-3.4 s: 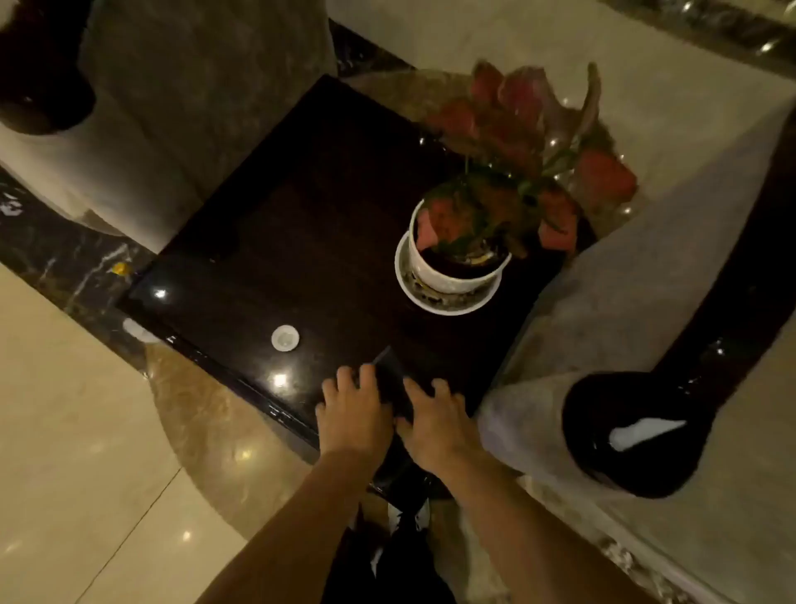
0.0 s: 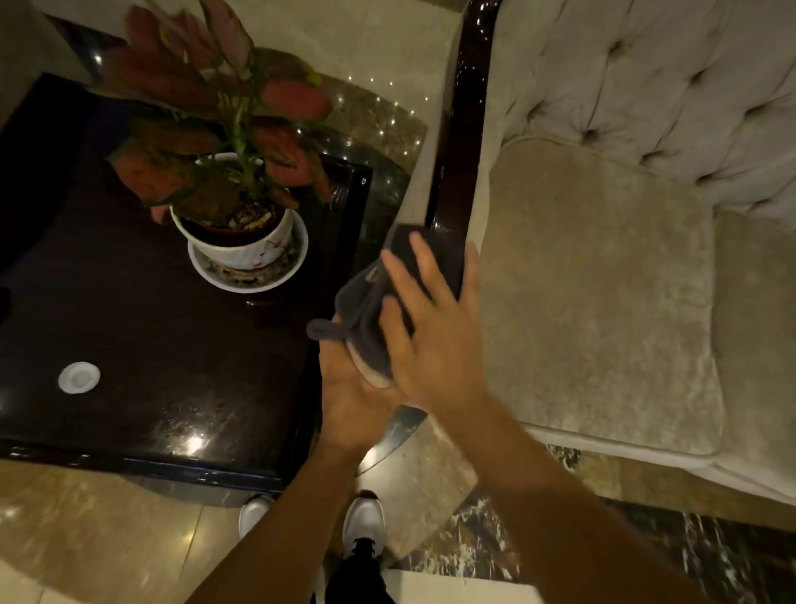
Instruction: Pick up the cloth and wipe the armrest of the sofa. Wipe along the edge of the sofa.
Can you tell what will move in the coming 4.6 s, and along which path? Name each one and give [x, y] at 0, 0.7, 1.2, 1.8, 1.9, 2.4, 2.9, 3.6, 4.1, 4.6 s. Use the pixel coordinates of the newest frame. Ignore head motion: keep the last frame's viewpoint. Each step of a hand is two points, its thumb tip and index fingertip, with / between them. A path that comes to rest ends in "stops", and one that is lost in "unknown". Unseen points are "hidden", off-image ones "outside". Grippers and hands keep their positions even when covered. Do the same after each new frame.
dark grey cloth: [388, 299] [453, 165] [470, 20] outside outside outside outside outside outside outside
left hand: [417, 369]/[361, 311] [480, 235]/[409, 175] [502, 50]/[453, 3] outside outside outside outside outside outside outside
right hand: [395, 294]/[394, 257] [433, 171]/[424, 173] outside/[455, 4] outside outside outside outside outside outside outside

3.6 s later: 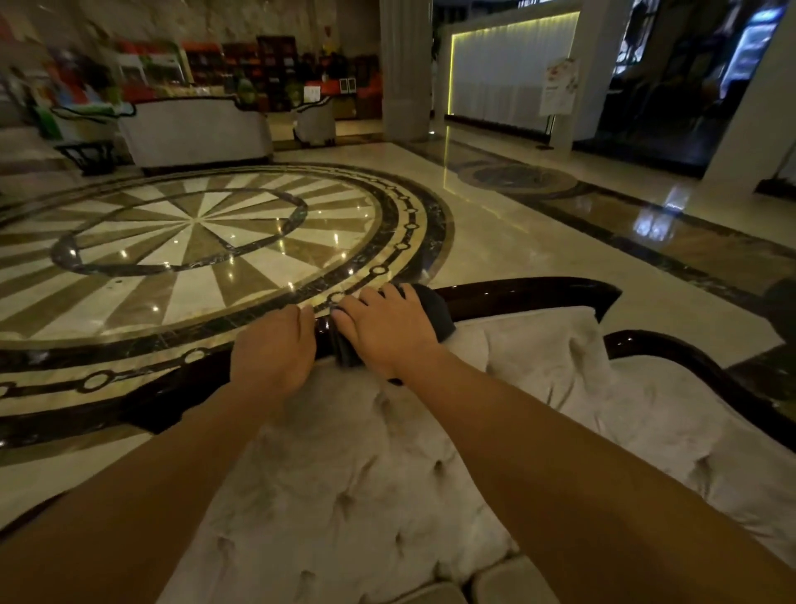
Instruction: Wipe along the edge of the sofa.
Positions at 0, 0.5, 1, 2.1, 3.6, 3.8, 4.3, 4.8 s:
dark grey cloth: [392, 329] [529, 303] [599, 317] [658, 350] outside outside outside outside
left hand: [308, 303]/[306, 329] [481, 283]/[456, 289] [594, 285]/[565, 285] [633, 346]/[617, 340] outside outside outside outside
right hand: [340, 311]/[348, 305] [503, 281]/[497, 278] [591, 289]/[587, 293] [666, 335]/[660, 337] outside outside outside outside

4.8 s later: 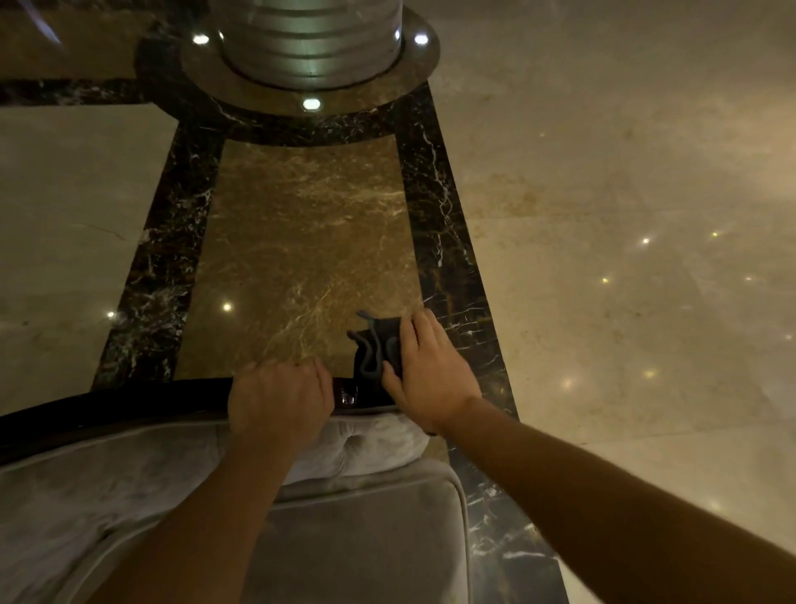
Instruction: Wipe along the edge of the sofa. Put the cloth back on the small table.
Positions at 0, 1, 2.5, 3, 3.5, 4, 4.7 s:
dark grey cloth: [383, 354] [385, 356] [395, 358] [392, 359] [400, 428] outside hidden
left hand: [314, 364]/[299, 404] [315, 360]/[299, 400] [309, 368]/[297, 404] [313, 367]/[292, 395] [349, 398]/[330, 396] outside unknown
right hand: [382, 361]/[403, 316] [346, 351]/[360, 341] [356, 392]/[361, 354] [349, 351]/[350, 345] [376, 466]/[362, 448] outside unknown

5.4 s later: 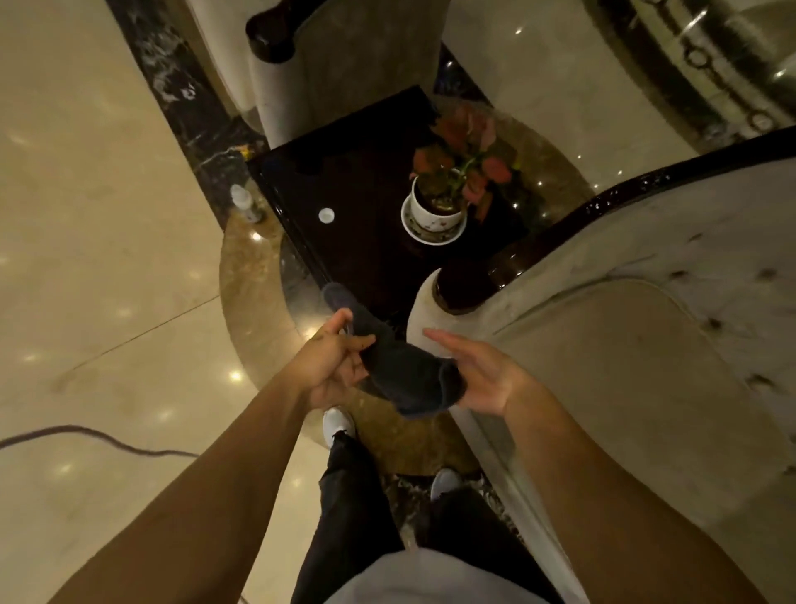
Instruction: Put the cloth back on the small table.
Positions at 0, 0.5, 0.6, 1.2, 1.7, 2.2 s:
dark grey cloth: [398, 365] [343, 262] [353, 260] [344, 239] [349, 284] [370, 286]
left hand: [373, 341]/[366, 306] [311, 249]/[329, 233] [322, 247]/[342, 230] [311, 240]/[320, 219] [339, 244]/[341, 246] [346, 295]/[356, 277]
right hand: [430, 336]/[413, 342] [373, 235]/[345, 263] [370, 230]/[352, 243] [373, 253]/[375, 239] [374, 279]/[379, 288] [353, 313]/[366, 280]

